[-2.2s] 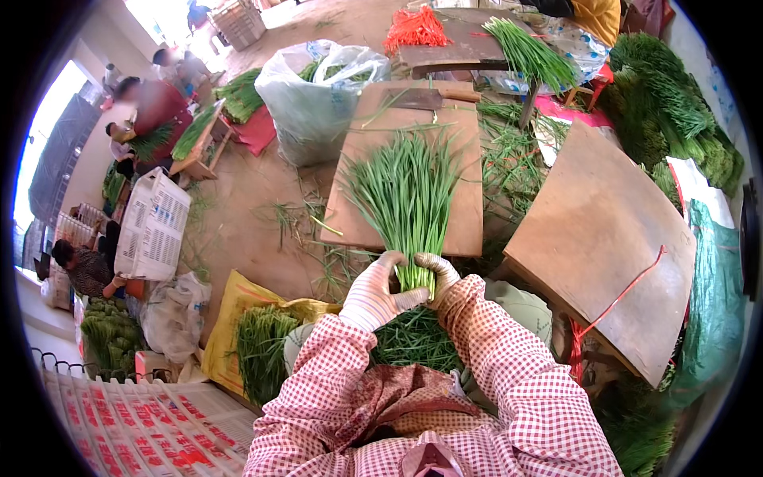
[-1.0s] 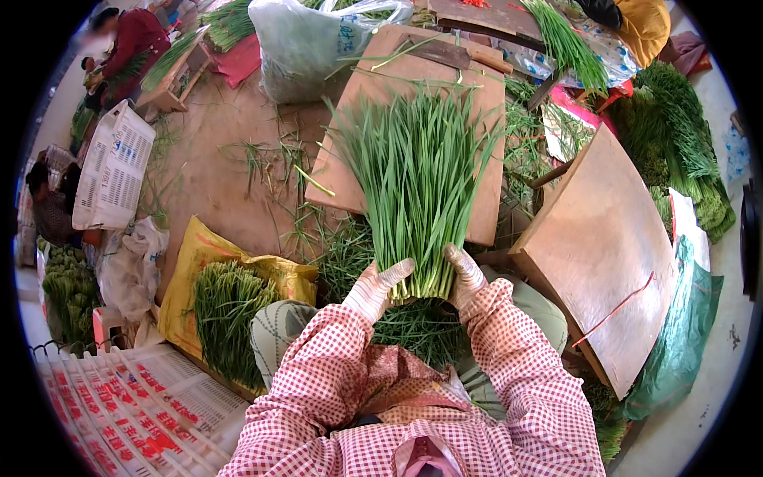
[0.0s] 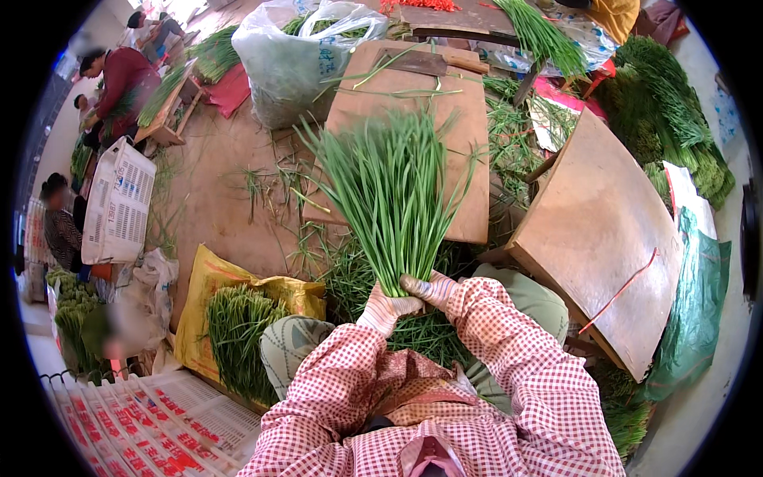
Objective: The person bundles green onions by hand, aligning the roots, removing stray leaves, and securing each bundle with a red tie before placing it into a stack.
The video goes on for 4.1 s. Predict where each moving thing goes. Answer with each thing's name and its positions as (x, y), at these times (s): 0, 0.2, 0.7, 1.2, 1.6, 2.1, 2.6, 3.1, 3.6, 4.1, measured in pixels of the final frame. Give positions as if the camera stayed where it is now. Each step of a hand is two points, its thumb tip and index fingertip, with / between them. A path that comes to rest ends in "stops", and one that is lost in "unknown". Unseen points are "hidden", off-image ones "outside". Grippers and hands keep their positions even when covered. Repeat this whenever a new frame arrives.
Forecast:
bunch of green onions: (393, 200) (396, 202) (386, 212) (391, 211) (393, 210) (386, 207) (404, 220) (412, 215) (405, 178) (401, 195)
left hand: (423, 303)/(418, 272) (412, 304)/(414, 278) (405, 316)/(411, 292) (409, 313)/(408, 291) (407, 300)/(407, 279) (403, 298)/(401, 276) (384, 283)/(401, 273) (383, 288)/(398, 277) (391, 252)/(402, 235) (395, 264)/(408, 253)
right hand: (406, 280)/(392, 267) (397, 292)/(388, 273) (443, 181)/(439, 161) (454, 139)/(449, 128) (437, 159)/(439, 155) (429, 162)/(430, 158) (391, 156)/(382, 154) (420, 93)/(426, 101) (428, 252)/(419, 244) (381, 174)/(383, 158)

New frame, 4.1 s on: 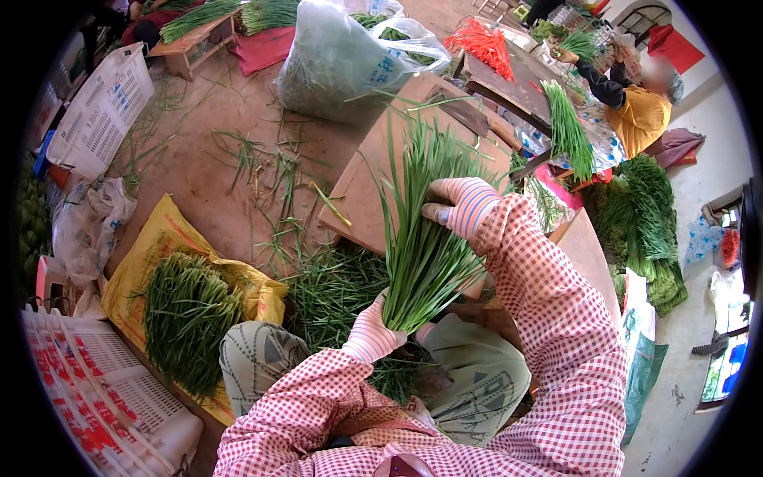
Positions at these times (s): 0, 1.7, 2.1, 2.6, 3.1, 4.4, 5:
bunch of green onions: (427, 236) (436, 269) (447, 229) (416, 272) (312, 205) (383, 204) (392, 213)
left hand: (389, 296)/(405, 290) (388, 310)/(402, 305) (397, 324)/(400, 316) (370, 308)/(387, 310) (348, 285)/(350, 274) (418, 294)/(420, 274) (425, 294)/(425, 277)
right hand: (427, 213)/(428, 197) (344, 214)/(359, 176) (333, 224)/(335, 214) (400, 192)/(403, 187) (517, 270)/(504, 248) (452, 285)/(435, 305) (430, 294)/(433, 292)

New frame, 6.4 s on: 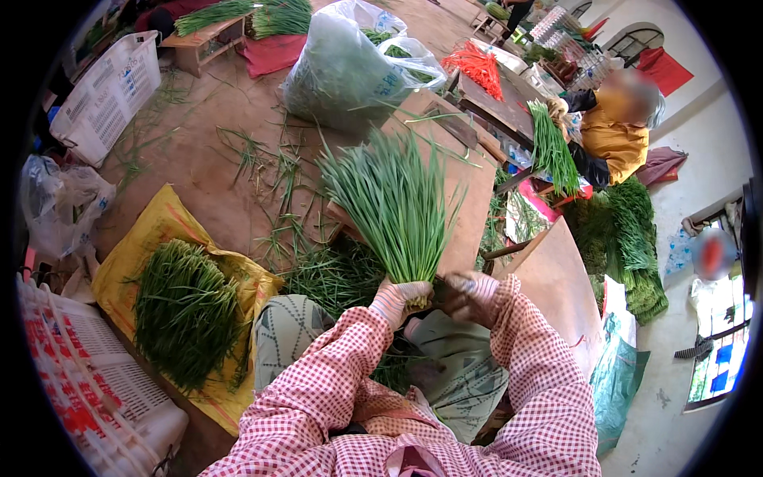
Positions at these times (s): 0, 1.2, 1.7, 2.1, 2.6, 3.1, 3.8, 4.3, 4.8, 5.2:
bunch of green onions: (396, 212) (594, 283) (572, 314) (564, 300) (564, 300) hidden hidden hidden hidden hidden
bunch of green onions: hidden hidden hidden hidden hidden hidden (231, 297) (226, 297) (227, 297) (246, 308)
left hand: (427, 286)/(424, 269) (563, 376)/(565, 338) (512, 413)/(522, 392) (497, 465)/(513, 444) (290, 436)/(287, 409) (237, 323)/(207, 290) (223, 296)/(211, 277) (213, 280)/(203, 278) (213, 280)/(203, 279) (208, 283)/(194, 278)
right hand: (444, 280)/(437, 288) (575, 353)/(590, 322) (546, 369)/(574, 349) (560, 361)/(582, 336) (305, 273)/(303, 261) (260, 326)/(260, 322) (227, 293)/(236, 290) (212, 297)/(226, 289) (213, 300)/(226, 289) (248, 307)/(254, 289)

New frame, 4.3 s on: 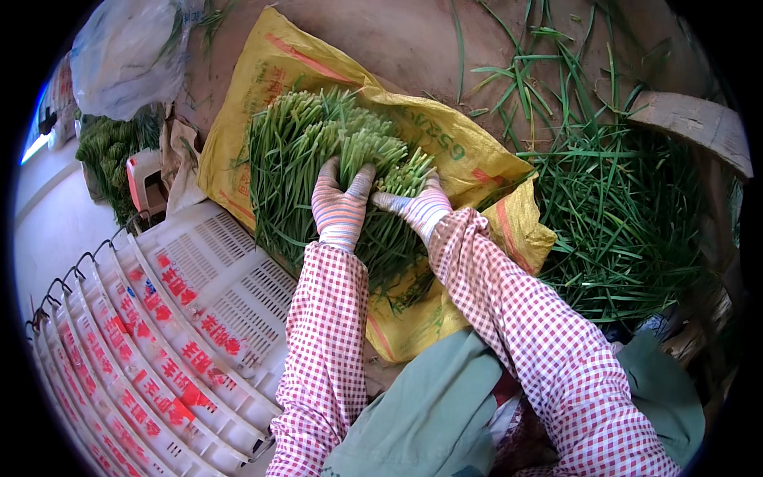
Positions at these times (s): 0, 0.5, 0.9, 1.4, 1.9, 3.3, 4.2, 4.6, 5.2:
bunch of green onions: (405, 185) (407, 187) (442, 230) (492, 211) (485, 209) (478, 220) (491, 199) (482, 218) (473, 209)
left hand: (375, 166)/(356, 157) (374, 173)/(354, 164) (364, 177)/(335, 165) (489, 264)/(468, 163) (488, 255)/(456, 161) (495, 254)/(465, 172) (496, 206)/(491, 189) (491, 234)/(471, 198) (482, 227)/(469, 204)
right hand: (375, 195)/(405, 162) (376, 202)/(406, 162) (447, 240)/(463, 182) (495, 228)/(490, 173) (531, 160)/(507, 164) (485, 174)/(479, 159) (473, 214)/(487, 156) (466, 235)/(478, 184) (449, 231)/(464, 182)

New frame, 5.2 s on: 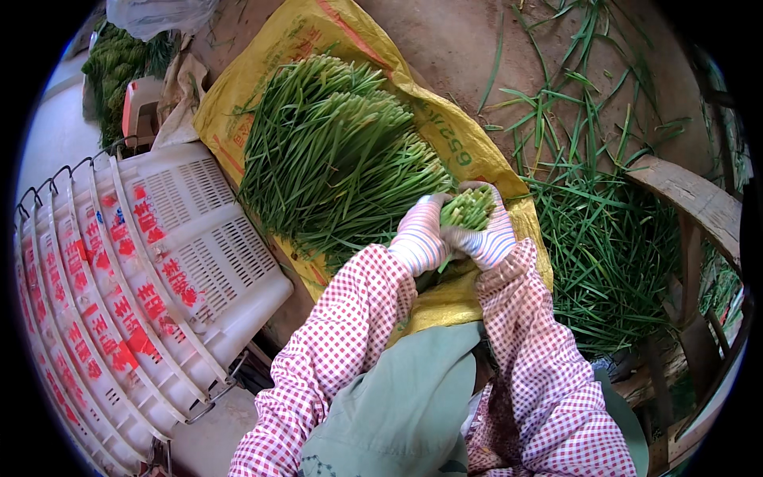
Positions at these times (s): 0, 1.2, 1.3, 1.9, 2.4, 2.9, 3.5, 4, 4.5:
bunch of green onions: (463, 215) (625, 403) hidden hidden hidden hidden outside hidden hidden
left hand: (466, 233)/(458, 210) (437, 211)/(429, 171) (432, 217)/(422, 179) unknown
right hand: (437, 228)/(461, 187) (668, 434)/(723, 363) unknown

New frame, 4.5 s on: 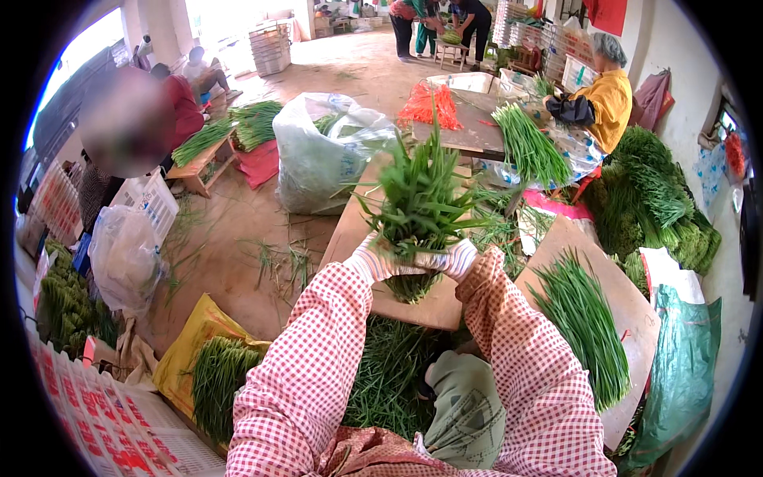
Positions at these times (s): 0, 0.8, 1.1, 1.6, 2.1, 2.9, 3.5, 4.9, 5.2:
bunch of green onions: (420, 215) (449, 178) (438, 187) (418, 187) (394, 360) (324, 399) (349, 433) (331, 432) (337, 432)
left hand: (389, 213)/(416, 215) (436, 254)/(418, 207) (365, 338)/(375, 312) (338, 265)/(381, 290) (377, 346)/(404, 360) (329, 462)/(324, 412) outside/(338, 462) outside/(335, 466) outside/(346, 466)
right hand: (406, 260)/(401, 211) (417, 163)/(422, 145) (419, 145)/(425, 131) (428, 138)/(438, 122) (388, 412)/(384, 401) (391, 381)/(332, 359) (395, 332)/(383, 346) (381, 409)/(377, 401) (404, 343)/(405, 334)

